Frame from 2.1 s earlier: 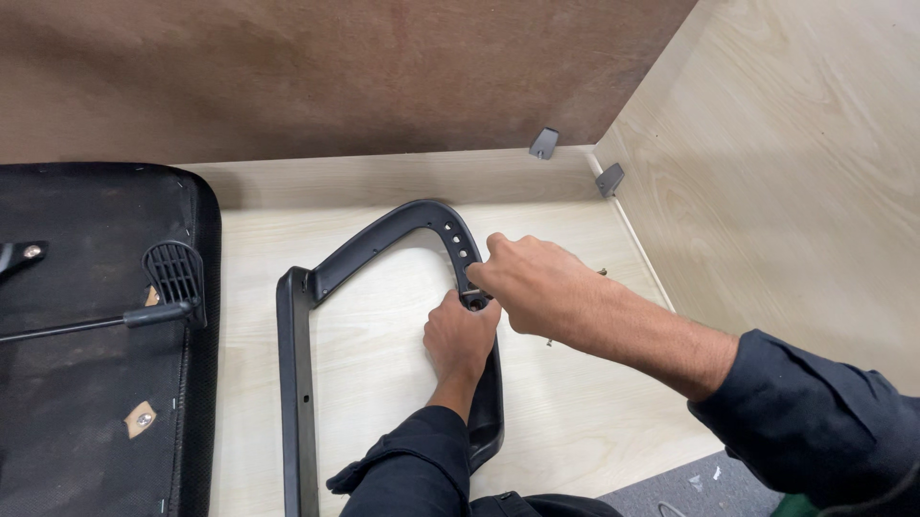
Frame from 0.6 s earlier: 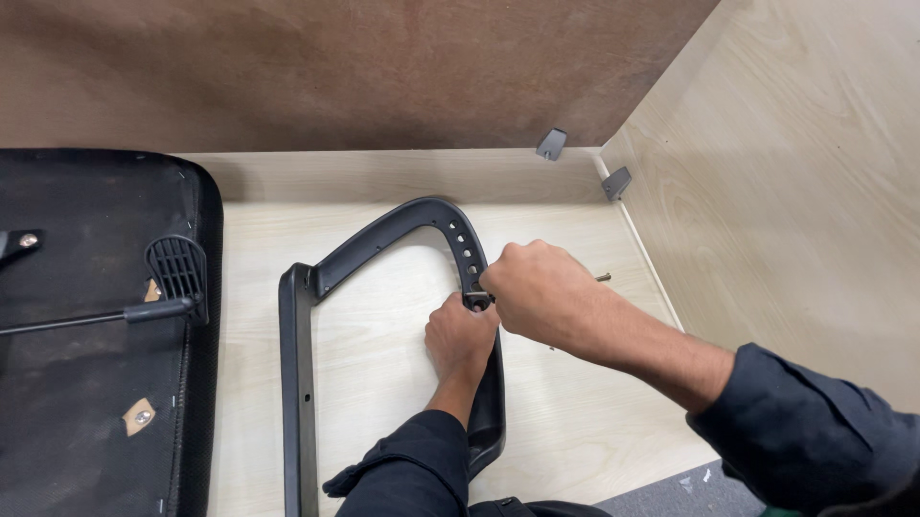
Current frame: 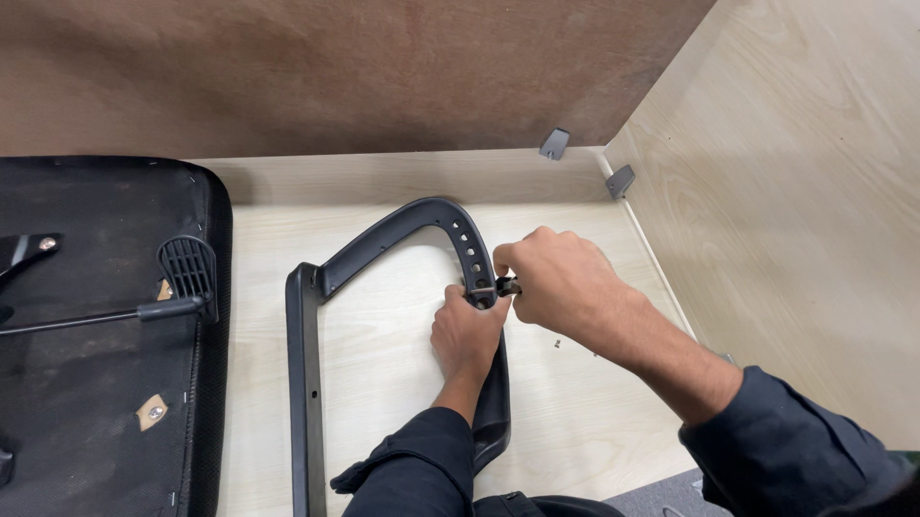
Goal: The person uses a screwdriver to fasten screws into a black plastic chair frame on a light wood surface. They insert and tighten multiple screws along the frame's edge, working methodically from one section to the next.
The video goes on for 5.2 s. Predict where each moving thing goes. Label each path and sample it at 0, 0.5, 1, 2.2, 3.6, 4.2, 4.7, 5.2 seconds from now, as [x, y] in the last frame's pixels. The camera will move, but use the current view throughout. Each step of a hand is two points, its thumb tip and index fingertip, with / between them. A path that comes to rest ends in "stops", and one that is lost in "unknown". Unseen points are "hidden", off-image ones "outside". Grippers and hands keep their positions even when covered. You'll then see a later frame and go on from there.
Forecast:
black-handled screwdriver: [510, 286] [513, 281] [503, 294] [518, 286] [492, 294] [497, 285] [501, 277] [484, 286]
left hand: [511, 298]/[474, 303] [503, 300]/[470, 301] [510, 297]/[468, 301] [471, 292]/[470, 296] [463, 291]/[469, 297] stops
right hand: [531, 293]/[513, 274] [507, 294]/[514, 270] [537, 313]/[511, 294] [528, 301]/[521, 277] [500, 306]/[492, 291] [497, 290]/[483, 287] [497, 285]/[513, 269] [522, 290]/[509, 275]

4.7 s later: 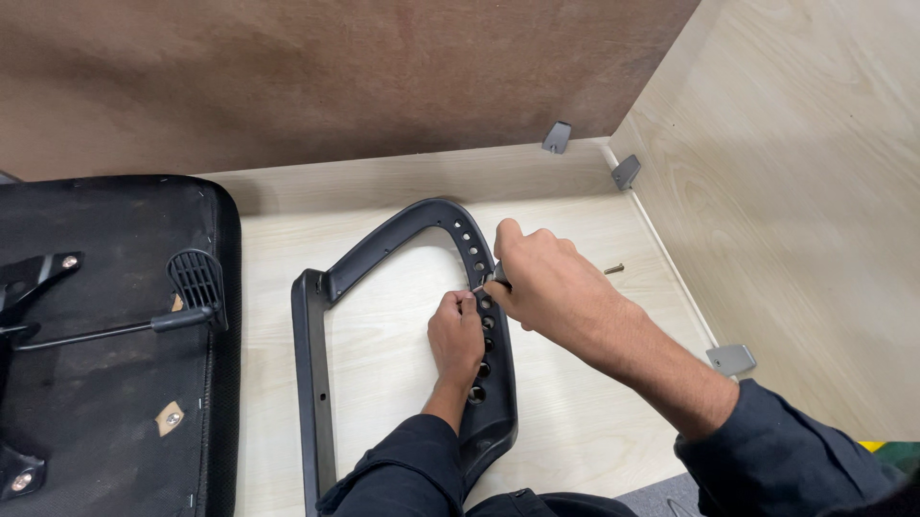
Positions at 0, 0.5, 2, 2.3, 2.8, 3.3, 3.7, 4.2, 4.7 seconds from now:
black plastic chair armrest frame: [321, 382] [321, 382] [298, 341] [293, 339] [271, 303] [252, 313] [258, 317] [246, 322] [249, 326]
black-handled screwdriver: [500, 274] [485, 284] [477, 293] [479, 292] [463, 311] [531, 269] [528, 272] [613, 262] [658, 286]
left hand: [468, 295]/[472, 301] [468, 294]/[475, 299] [501, 317]/[490, 341] [499, 322]/[492, 343] [478, 342]/[462, 370] [459, 339]/[447, 368] [499, 314]/[485, 331] [486, 300]/[467, 294] [555, 306]/[549, 299]
right hand: [497, 283]/[513, 266] [523, 286]/[510, 273] [499, 297]/[504, 293] [502, 296]/[506, 295] [486, 315]/[486, 309] [543, 274]/[555, 255] [541, 279]/[552, 258] [627, 249]/[652, 232] [663, 276]/[690, 263]

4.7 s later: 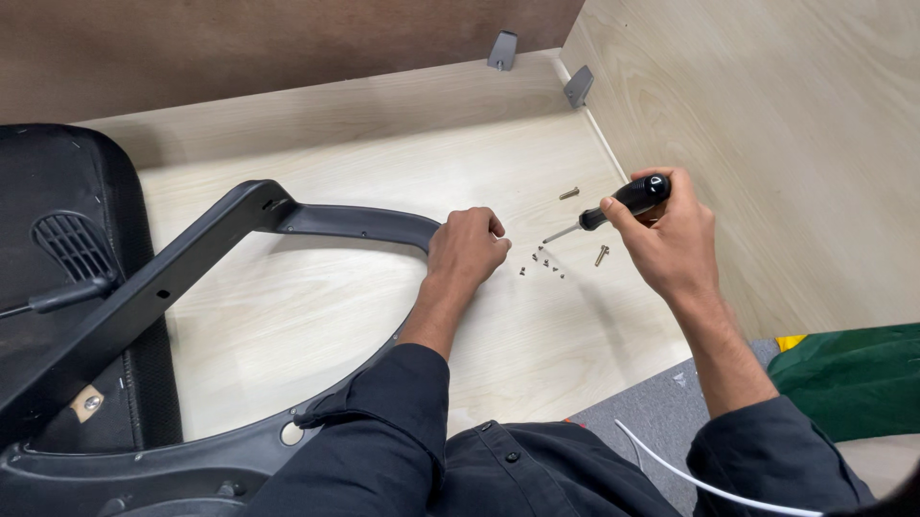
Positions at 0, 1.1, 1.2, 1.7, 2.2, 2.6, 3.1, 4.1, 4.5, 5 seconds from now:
black-handled screwdriver: [604, 213] [504, 188] [499, 193] [490, 202] [485, 214] stops
small metal screw: hidden [422, 229] [419, 232] [409, 240] [402, 253] [396, 254] [411, 265] [405, 256] [403, 256] [398, 250]
left hand: [503, 245]/[497, 237] [424, 236]/[419, 226] [421, 238]/[419, 232] [407, 248]/[411, 234] [398, 257]/[405, 253] [391, 254]/[397, 250] [407, 271]/[412, 262] [396, 261]/[402, 252] [395, 260]/[401, 252] [392, 252]/[400, 247]
right hand: [608, 201]/[636, 184] [522, 172]/[543, 150] [517, 175]/[538, 153] [510, 187]/[529, 166] [506, 197]/[523, 176] [501, 207]/[527, 185] [510, 198]/[537, 182] [514, 196]/[535, 193] [513, 198]/[534, 201] [509, 203]/[525, 190]

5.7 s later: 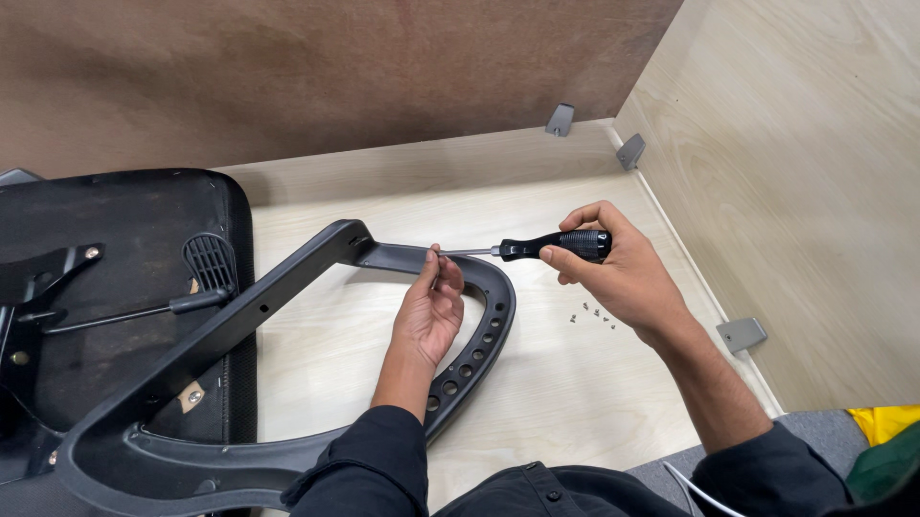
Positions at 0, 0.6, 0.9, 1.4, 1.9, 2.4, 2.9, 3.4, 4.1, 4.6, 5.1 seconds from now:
black-handled screwdriver: [526, 248] [531, 247] [534, 248] [549, 255] [535, 255] [511, 244] [512, 233] [504, 250] [508, 245] [499, 252] [508, 247]
small metal screw: [437, 253] [448, 246] [456, 248] [476, 279] [481, 291] stops
left hand: [433, 253]/[441, 252] [439, 245]/[451, 243] [446, 246]/[459, 247] [465, 288]/[472, 292] [480, 288]/[488, 295] [481, 287]/[487, 298] [479, 285]/[482, 300] [495, 298]/[490, 304] stops
right hand: [550, 253]/[565, 234] [550, 252]/[565, 235] [553, 250]/[569, 231] [570, 253]/[588, 225] [546, 248]/[562, 214] [507, 242]/[522, 212] [514, 232]/[520, 189] [514, 243]/[507, 221] [509, 245]/[525, 210] [493, 253]/[501, 224] [514, 247]/[511, 228]

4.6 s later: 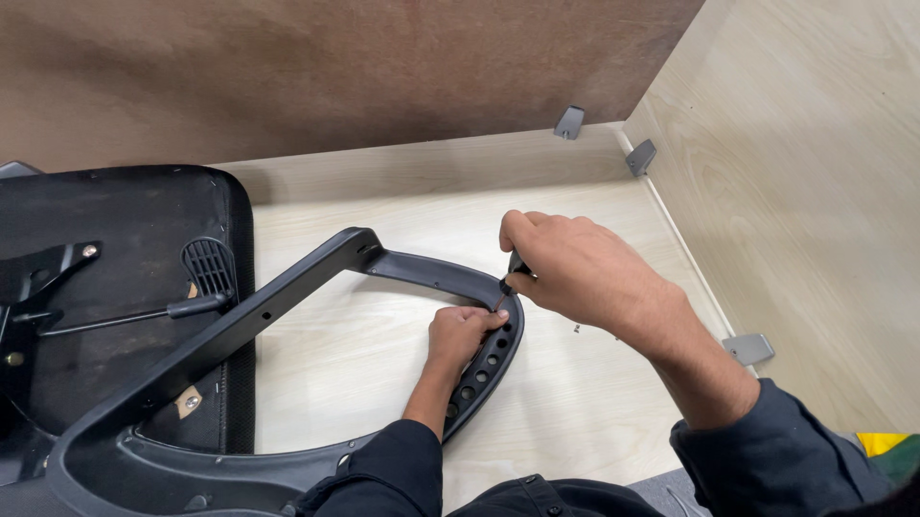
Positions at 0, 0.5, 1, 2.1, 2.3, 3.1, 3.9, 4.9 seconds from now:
black-handled screwdriver: [515, 274] [523, 269] [529, 267] stops
right hand: [508, 276]/[518, 246] [531, 270]/[527, 250] [540, 280]/[527, 247] [531, 268]/[539, 239] [545, 273]/[528, 254] [542, 266]/[534, 248] [547, 268]/[537, 245] [547, 286]/[537, 237]

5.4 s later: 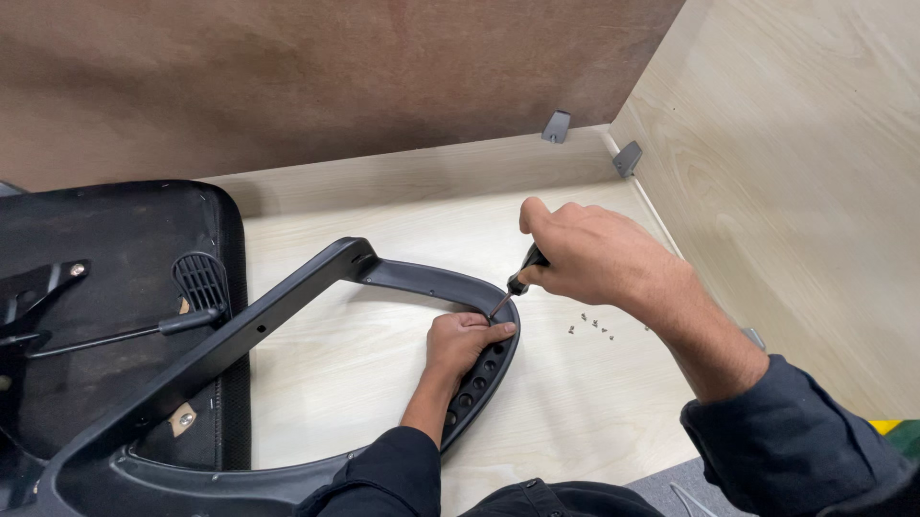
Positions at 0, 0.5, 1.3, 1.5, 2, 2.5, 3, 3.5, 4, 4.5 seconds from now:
right hand: [525, 273]/[539, 232] [531, 277]/[529, 258] [516, 279]/[515, 248] [525, 283]/[534, 242] [527, 280]/[530, 263] [536, 282]/[528, 262] [532, 282]/[532, 245] [523, 279]/[536, 255] [532, 279]/[521, 256] [534, 289]/[527, 250]

